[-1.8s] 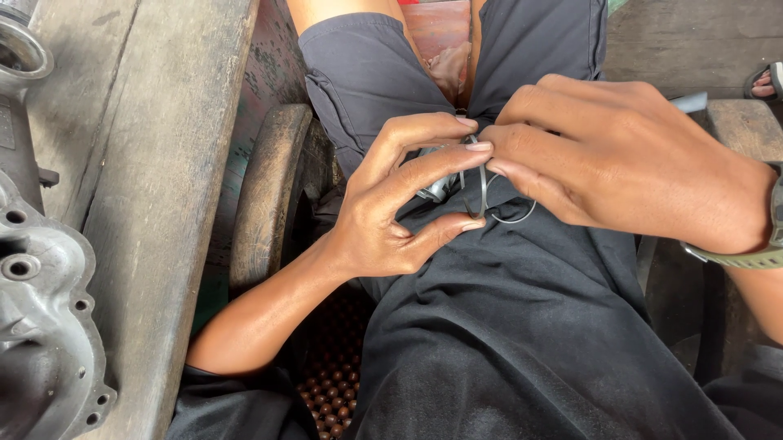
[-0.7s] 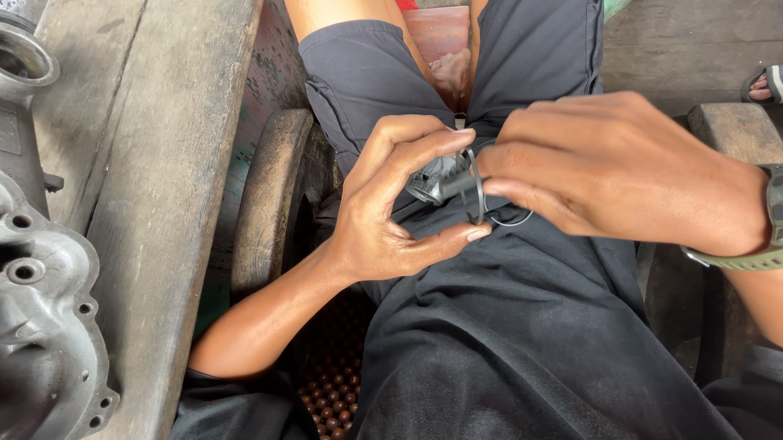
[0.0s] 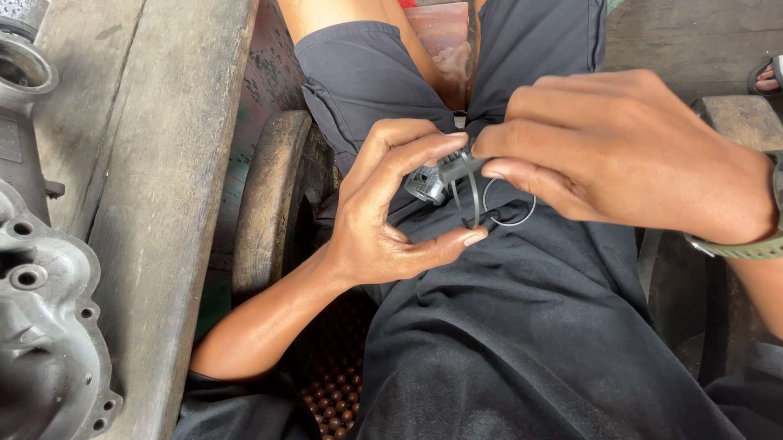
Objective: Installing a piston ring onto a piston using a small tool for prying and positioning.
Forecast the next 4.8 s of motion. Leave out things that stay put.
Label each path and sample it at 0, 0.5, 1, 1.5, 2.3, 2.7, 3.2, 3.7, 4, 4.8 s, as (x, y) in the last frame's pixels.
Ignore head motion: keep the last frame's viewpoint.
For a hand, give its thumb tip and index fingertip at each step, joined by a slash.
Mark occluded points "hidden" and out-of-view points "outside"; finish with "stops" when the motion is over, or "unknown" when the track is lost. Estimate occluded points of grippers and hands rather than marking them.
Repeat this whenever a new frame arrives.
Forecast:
dark gray toothbrush: (456, 167) (456, 187) (456, 171) (452, 187) (453, 180) (454, 170) (452, 181) (453, 173) (450, 179) (450, 170)
left hand: (482, 227)/(457, 139) (483, 231)/(453, 136) (484, 232)/(454, 136) (485, 232)/(437, 124) (480, 226)/(437, 123) (484, 232)/(444, 130) (480, 221)/(438, 123) (486, 228)/(449, 130) (483, 226)/(443, 126) (481, 228)/(435, 126)
right hand: (499, 165)/(491, 151) (492, 187)/(482, 173) (498, 166)/(489, 150) (489, 185)/(480, 168) (488, 177)/(482, 162) (494, 165)/(485, 148) (490, 176)/(487, 159) (487, 172)/(482, 148) (485, 177)/(480, 156) (490, 167)/(484, 150)

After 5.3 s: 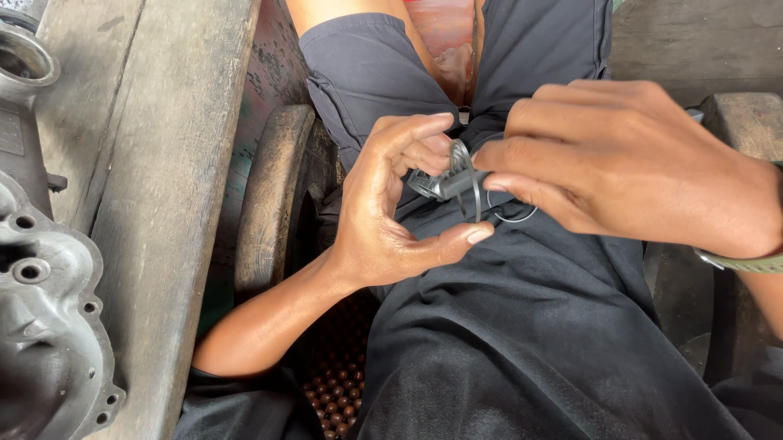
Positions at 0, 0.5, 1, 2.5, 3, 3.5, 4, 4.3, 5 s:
dark gray toothbrush: (456, 183) (459, 167) (453, 188) (459, 170) (457, 168) (455, 183) (459, 167) stops
left hand: (488, 226)/(442, 120) (488, 229)/(445, 122) (485, 225)/(436, 117) (495, 234)/(449, 127) (490, 230)/(441, 123) (487, 225)/(443, 122) (492, 229)/(466, 140) stops
right hand: (494, 181)/(492, 161) (501, 164)/(492, 144) (493, 184)/(484, 169) (497, 166)/(489, 147) (496, 164)/(490, 147) (496, 180)/(490, 164) (501, 164)/(493, 144) stops

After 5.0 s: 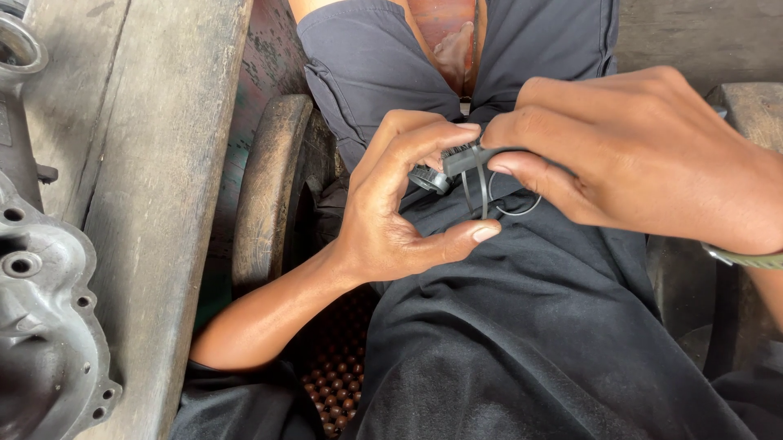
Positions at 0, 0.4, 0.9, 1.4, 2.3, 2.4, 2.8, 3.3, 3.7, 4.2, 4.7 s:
dark metal piston ring: (475, 182) (474, 181) (464, 172) (469, 179) (468, 180) (464, 176) (463, 174) (468, 179) (468, 178) (449, 152) (463, 158)
dark gray toothbrush: (461, 159) (460, 160) (458, 178) (459, 166) (458, 166) (458, 166) (454, 179) (460, 153) (459, 150) (458, 170) (459, 150)
left hand: (494, 221)/(471, 131) (494, 222)/(468, 130) (484, 213)/(453, 118) (491, 219)/(461, 126) (489, 221)/(459, 127) (487, 216)/(457, 120) (484, 215)/(450, 119) (488, 218)/(461, 125) (487, 219)/(461, 128) (462, 198)/(446, 110) (467, 203)/(459, 121)
right hand: (504, 156)/(500, 138) (505, 156)/(495, 139) (504, 178)/(493, 161) (504, 165)/(493, 149) (505, 166)/(487, 147) (504, 166)/(488, 145) (502, 174)/(482, 161) (507, 145)/(498, 131) (506, 139)/(501, 126) (502, 162)/(490, 152) (507, 135)/(500, 129)

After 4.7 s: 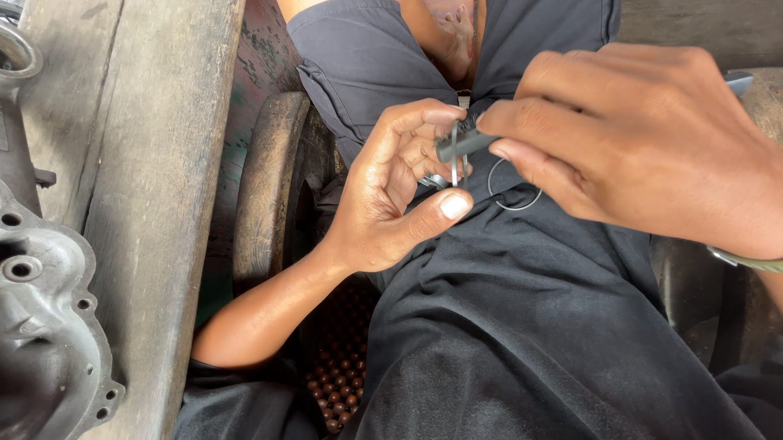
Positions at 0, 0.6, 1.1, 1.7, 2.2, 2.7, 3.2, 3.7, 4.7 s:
dark gray toothbrush: (455, 147) (455, 171) (456, 150) (455, 161) (450, 149) (465, 152) (465, 147) (462, 143) (456, 143)
left hand: (464, 201)/(454, 117) (459, 193)/(451, 110) (467, 200)/(457, 120) (468, 196)/(454, 119) (461, 185)/(462, 123) (445, 160)/(472, 137) (439, 149)/(478, 138) (435, 147)/(489, 158) (416, 134)/(487, 159)
right hand: (504, 131)/(497, 124) (501, 163)/(482, 147) (501, 133)/(501, 125) (497, 153)/(498, 140) (506, 122)/(505, 128) (503, 126)/(507, 148) (504, 110)/(510, 136) (506, 104)/(510, 137) (536, 85)/(513, 128)

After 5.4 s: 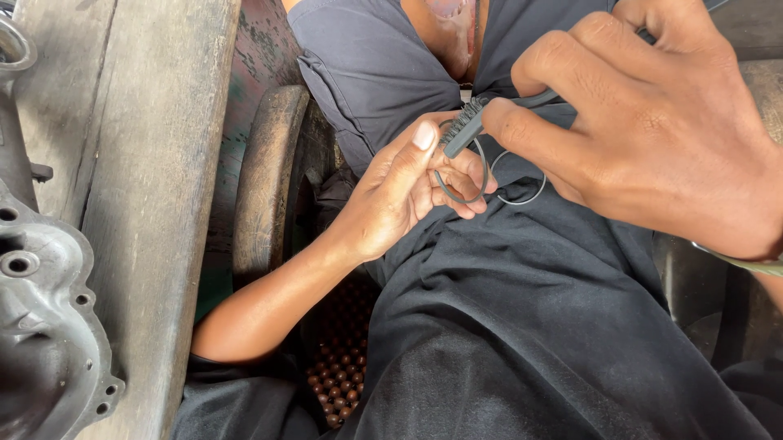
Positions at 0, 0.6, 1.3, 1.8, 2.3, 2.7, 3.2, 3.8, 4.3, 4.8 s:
left hand: (425, 128)/(481, 128) (429, 136)/(484, 158) (430, 138)/(499, 147) (430, 136)/(487, 126) (429, 135)/(497, 160) (429, 131)/(489, 149) (430, 129)/(486, 115) (428, 131)/(488, 115) (429, 127)/(490, 139) (429, 130)/(484, 162)
right hand: (569, 75)/(518, 115) (552, 65)/(520, 110) (516, 67)/(521, 115) (550, 63)/(525, 113) (502, 84)/(520, 122) (529, 71)/(525, 118) (534, 71)/(527, 104) (537, 66)/(531, 100) (526, 70)/(530, 116) (537, 71)/(523, 122)

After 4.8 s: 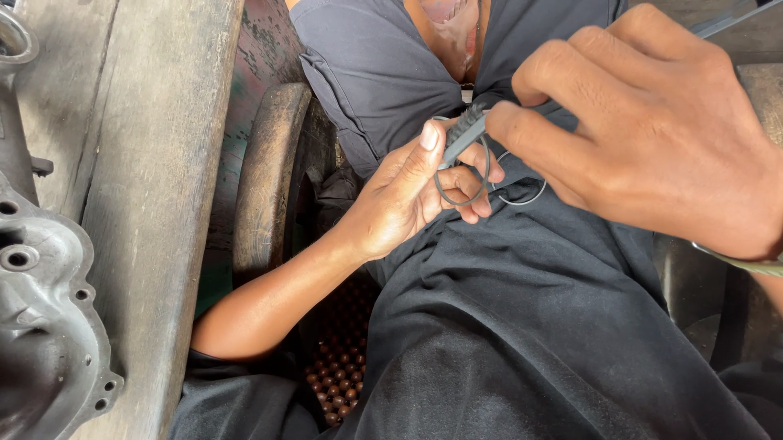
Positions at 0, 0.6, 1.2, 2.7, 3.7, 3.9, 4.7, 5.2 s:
dark metal piston ring: (461, 164) (462, 163) (457, 162) (453, 157) (459, 139) stops
dark gray toothbrush: (464, 136) (461, 136) (463, 135) (466, 129) (478, 92) (482, 96) (469, 127) (472, 111)
left hand: (432, 128)/(487, 161) (429, 124)/(488, 156) (419, 123)/(489, 163) (420, 128)/(486, 151) (483, 178)/(464, 88) (487, 175)/(468, 89) (488, 176)/(464, 80) (488, 178)/(467, 79)
right hand: (541, 71)/(526, 121) (540, 79)/(524, 117) (527, 75)/(524, 121) (541, 71)/(518, 112) (563, 49)/(566, 87) (556, 64)/(559, 93) (521, 123)/(512, 99) (519, 109)/(523, 83)

